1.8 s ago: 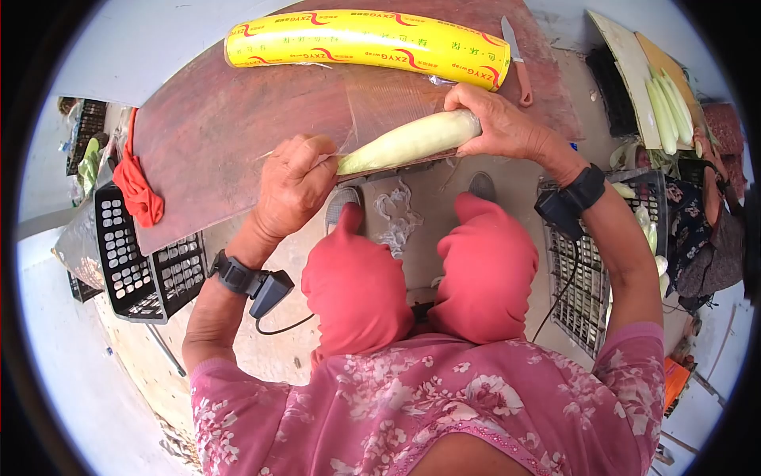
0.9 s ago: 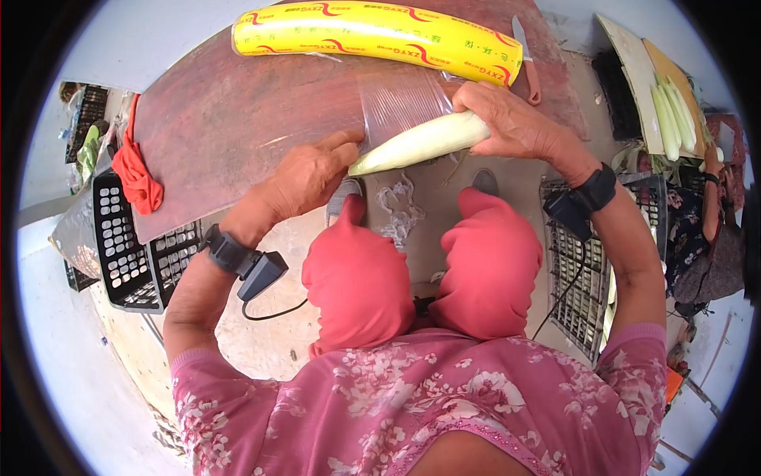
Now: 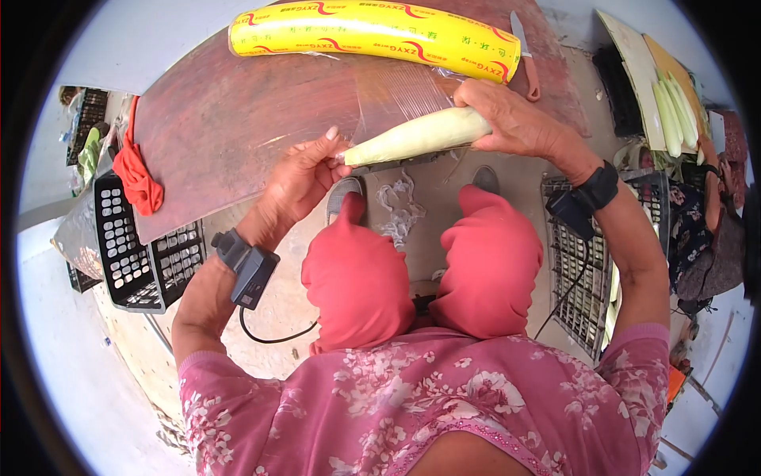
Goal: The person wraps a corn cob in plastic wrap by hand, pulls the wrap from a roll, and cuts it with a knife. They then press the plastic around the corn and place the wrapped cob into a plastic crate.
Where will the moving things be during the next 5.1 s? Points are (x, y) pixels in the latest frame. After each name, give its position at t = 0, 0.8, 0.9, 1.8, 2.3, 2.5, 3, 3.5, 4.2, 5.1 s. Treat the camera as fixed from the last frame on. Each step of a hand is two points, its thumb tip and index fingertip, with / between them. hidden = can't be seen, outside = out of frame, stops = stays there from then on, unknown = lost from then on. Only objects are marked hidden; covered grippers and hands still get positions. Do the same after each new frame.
pale husked corn cob: (419, 136) (419, 133) (416, 129) (408, 117) (408, 116) (408, 115) (409, 111) (414, 112) (420, 111) (426, 112)
left hand: (338, 136)/(347, 145) (345, 141)/(346, 144) (337, 145)/(339, 146) (319, 130)/(322, 132) (315, 129)/(318, 131) (319, 136)/(320, 138) (312, 113)/(308, 108) (342, 137)/(344, 126) (413, 138)/(404, 95) (410, 138)/(402, 98)
right hand: (480, 141)/(469, 108) (479, 141)/(465, 107) (477, 140)/(460, 106) (471, 120)/(437, 91) (463, 128)/(435, 93) (466, 127)/(436, 93) (464, 122)/(439, 90) (462, 122)/(438, 89) (464, 125)/(438, 90) (507, 126)/(512, 111)

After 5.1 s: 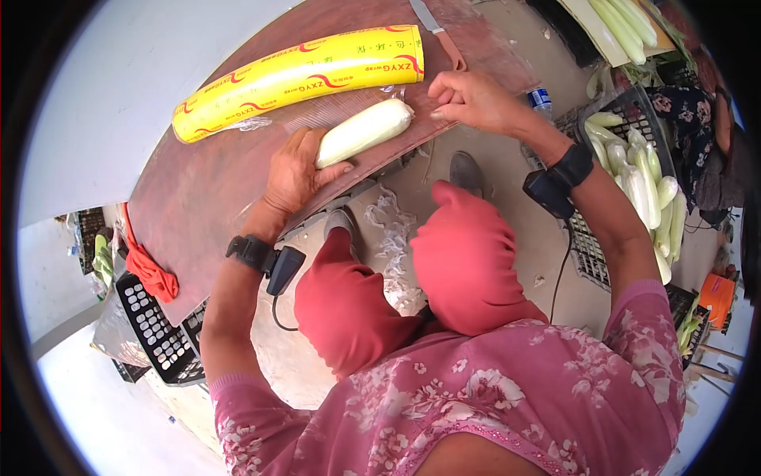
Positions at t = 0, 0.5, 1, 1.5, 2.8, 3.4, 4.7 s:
left hand: (349, 166)/(328, 133) (349, 169)/(329, 134) (348, 168)/(329, 134) (348, 166)/(330, 133) (367, 167)/(355, 115) (364, 156)/(354, 116) (353, 164)/(354, 119)
right hand: (436, 114)/(438, 96) (415, 110)/(415, 104) (438, 106)/(441, 99) (424, 109)/(426, 105) (409, 138)/(390, 104) (400, 71)/(408, 13) (415, 65)/(408, 10)

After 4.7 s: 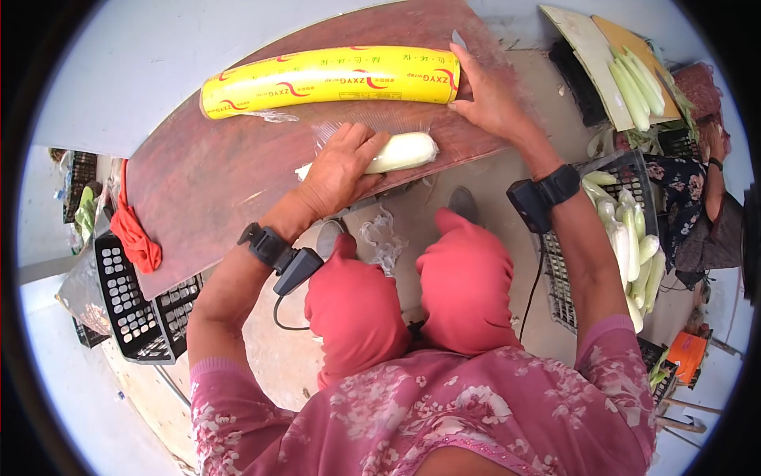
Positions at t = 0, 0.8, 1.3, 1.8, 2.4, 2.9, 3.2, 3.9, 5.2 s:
pale husked corn cob: (373, 155) (370, 159) (369, 165) (366, 168) (371, 163) (368, 166) (363, 177) (358, 174) (350, 204)
knife with reddish handle: (459, 42) (507, 77) (387, 131) (379, 138) (381, 135) (481, 140) (530, 144) (469, 95) (510, 208)
left hand: (375, 176)/(388, 135) (372, 177)/(387, 137) (375, 185)/(384, 156) (375, 192)/(384, 161) (378, 186)/(384, 148) (367, 189)/(373, 153) (361, 202)/(367, 164) (365, 198)/(365, 157) (334, 226)/(340, 185)
right hand: (450, 99)/(457, 48) (513, 77)/(508, 75) (416, 131)/(412, 126) (406, 136)/(401, 134) (405, 133)/(406, 130) (503, 144)/(497, 139) (544, 150)/(539, 145) (467, 119)/(469, 103) (407, 236)/(401, 190)

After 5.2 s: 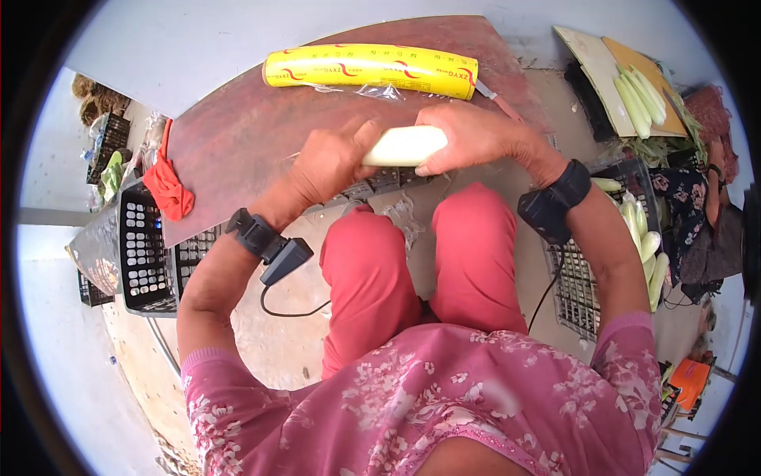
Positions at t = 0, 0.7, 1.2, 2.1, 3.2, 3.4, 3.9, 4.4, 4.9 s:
pale husked corn cob: (386, 146) (427, 119) (399, 125) (390, 94) (372, 85) (376, 83) (372, 80) (360, 76) (364, 73)
left hand: (370, 167)/(380, 130) (267, 76)/(321, 81) (356, 38)/(368, 54) (311, 41)/(350, 47) (313, 59)/(340, 50) (320, 60)/(344, 53) (312, 60)/(335, 52) (309, 45)/(319, 40) (323, 40)/(324, 39)
right hand: (430, 173)/(427, 142) (475, 187)/(460, 155) (437, 151)/(403, 154) (404, 158)/(417, 81) (426, 140)/(441, 108) (432, 114)/(446, 95) (468, 79)/(478, 75) (449, 103)/(455, 99) (457, 98)/(462, 102)

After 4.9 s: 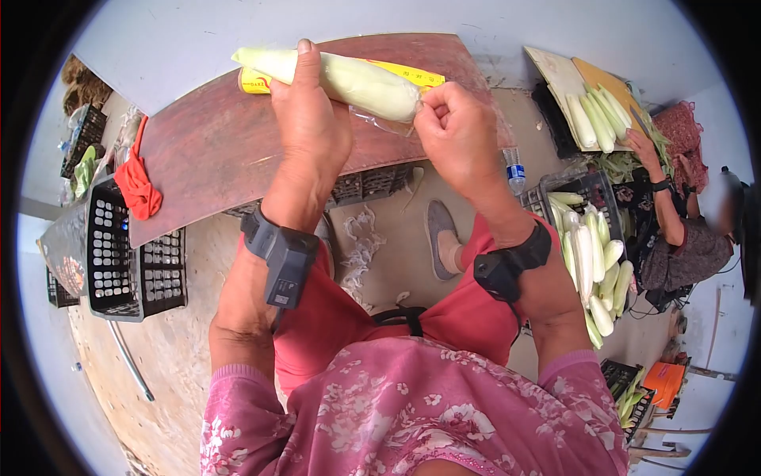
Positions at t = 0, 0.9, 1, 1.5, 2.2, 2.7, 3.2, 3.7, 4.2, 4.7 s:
pale husked corn cob: (337, 79) (342, 86) (343, 85) (358, 89) (336, 81) (403, 91) (422, 130) (417, 145) (422, 157) (410, 136)
left hand: (303, 45)/(304, 45) (298, 53)/(313, 50) (288, 57)/(307, 54) (308, 55)/(325, 52) (280, 59)/(305, 53) (339, 75)/(393, 100) (447, 186)/(423, 89) (440, 191)/(431, 121) (438, 205)/(436, 154) (432, 173)/(417, 113)
right hand: (422, 107)/(426, 110) (421, 104)/(425, 116) (428, 106)/(431, 117) (422, 108)/(429, 106) (413, 122)/(422, 107) (417, 116)/(440, 71) (422, 154)/(422, 108) (445, 136)/(445, 118) (448, 136)/(455, 131) (450, 147)/(454, 140)

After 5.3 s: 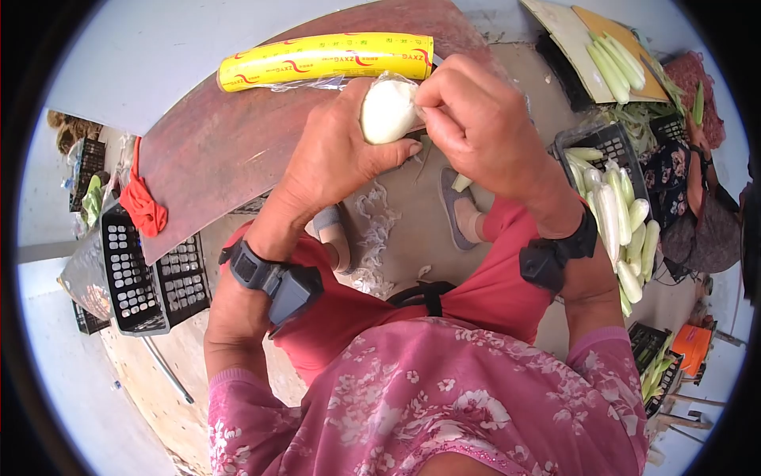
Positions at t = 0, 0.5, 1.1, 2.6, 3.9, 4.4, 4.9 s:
pale husked corn cob: (388, 113) (393, 112) (388, 112) (350, 123) (395, 129) (403, 142) (399, 132)
left hand: (419, 148)/(390, 91) (417, 150)/(391, 86) (401, 140)/(378, 88) (389, 128)/(380, 75) (426, 174)/(423, 113) (433, 192)/(435, 132) (429, 176)/(423, 118)
right hand: (430, 104)/(431, 101) (435, 101)/(434, 99) (415, 118)/(424, 104) (433, 112)/(428, 105) (438, 124)/(436, 111) (441, 108)/(446, 100) (436, 126)/(442, 115)

